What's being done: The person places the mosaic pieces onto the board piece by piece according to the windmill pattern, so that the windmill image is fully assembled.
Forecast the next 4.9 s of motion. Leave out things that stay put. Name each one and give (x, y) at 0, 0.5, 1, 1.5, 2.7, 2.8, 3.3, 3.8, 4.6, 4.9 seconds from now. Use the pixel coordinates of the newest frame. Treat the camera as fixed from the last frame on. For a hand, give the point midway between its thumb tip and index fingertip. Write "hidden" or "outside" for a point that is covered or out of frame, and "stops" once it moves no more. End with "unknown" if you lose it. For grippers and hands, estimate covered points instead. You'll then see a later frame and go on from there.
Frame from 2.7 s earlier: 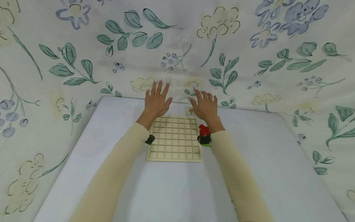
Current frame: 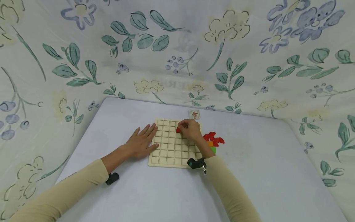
red quarter-circle mosaic piece: hidden hidden hidden hidden (203, 134) (200, 134) (189, 134) (183, 135) (179, 137) (179, 137)
right hand: (175, 126) (175, 128) (174, 131) (198, 134) (198, 135) (196, 135) (186, 135) (179, 133) (175, 134) (175, 135)

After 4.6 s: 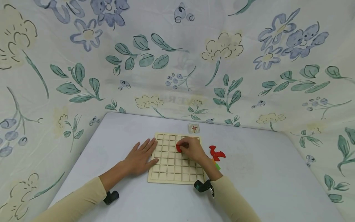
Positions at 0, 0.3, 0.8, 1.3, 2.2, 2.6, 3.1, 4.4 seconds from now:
right hand: (175, 146) (175, 148) (174, 149) (177, 149) (189, 150) (194, 150) (201, 150) (209, 147)

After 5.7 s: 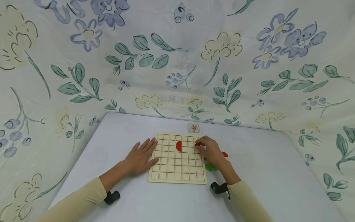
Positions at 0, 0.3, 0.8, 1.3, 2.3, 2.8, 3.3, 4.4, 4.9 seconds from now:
red quarter-circle mosaic piece: (197, 144) (193, 145) (187, 149) stops
red quarter-circle mosaic piece: hidden hidden (217, 152) (217, 152) hidden hidden hidden (216, 150) (212, 144)
right hand: (192, 146) (187, 148) (181, 150) (180, 150) (189, 151) (196, 151) (204, 150) (211, 151) (208, 144)

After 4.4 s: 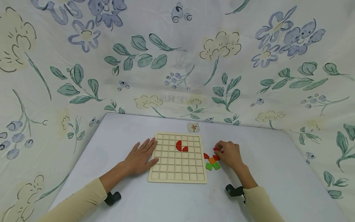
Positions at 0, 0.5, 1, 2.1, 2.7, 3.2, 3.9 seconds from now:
red quarter-circle mosaic piece: (216, 149) (212, 143) (208, 146) (196, 146) (190, 148) stops
right hand: (211, 150) (207, 144) (204, 146) (192, 148) (188, 149) (189, 149) (197, 150)

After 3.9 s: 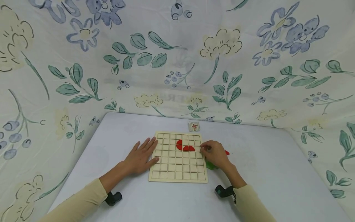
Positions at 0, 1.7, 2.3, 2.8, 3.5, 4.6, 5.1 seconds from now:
red quarter-circle mosaic piece: hidden (224, 154) (224, 154) (225, 152) (211, 149) (195, 147) (185, 150)
right hand: (197, 149) (219, 155) (220, 156) (221, 154) (207, 150) (189, 149) (181, 151)

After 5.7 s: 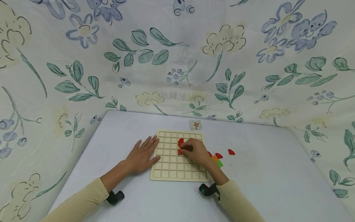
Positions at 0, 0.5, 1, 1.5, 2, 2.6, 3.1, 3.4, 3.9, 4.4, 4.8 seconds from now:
red quarter-circle mosaic piece: (231, 152) (231, 152) (231, 152) (231, 152) (231, 152) (231, 152) (232, 151) (232, 151) (231, 152) (225, 149) (216, 147)
right hand: (177, 150) (177, 151) (184, 151) (194, 150) (205, 149) (220, 150) (227, 152) (227, 152) (225, 152) (221, 148) (212, 145)

